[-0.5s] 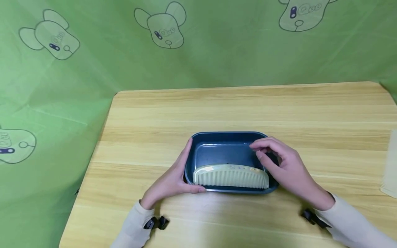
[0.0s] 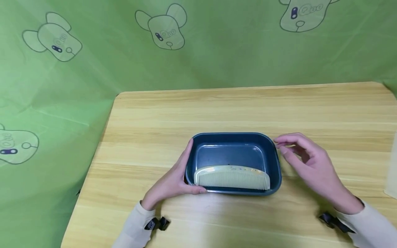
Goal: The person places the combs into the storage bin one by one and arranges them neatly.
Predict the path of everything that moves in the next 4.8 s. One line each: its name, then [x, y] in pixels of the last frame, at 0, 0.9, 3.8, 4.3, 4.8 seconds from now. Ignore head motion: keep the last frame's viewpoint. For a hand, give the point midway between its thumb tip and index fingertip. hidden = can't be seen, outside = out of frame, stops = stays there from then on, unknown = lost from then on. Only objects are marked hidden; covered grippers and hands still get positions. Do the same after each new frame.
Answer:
right hand: [286, 146] [325, 140] unknown

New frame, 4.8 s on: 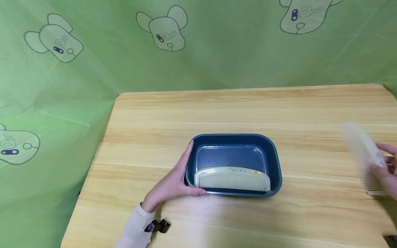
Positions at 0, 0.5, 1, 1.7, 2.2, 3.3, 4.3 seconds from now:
cream plastic comb: hidden [349, 149] [331, 149] [306, 150] [287, 153] [256, 164] [233, 177]

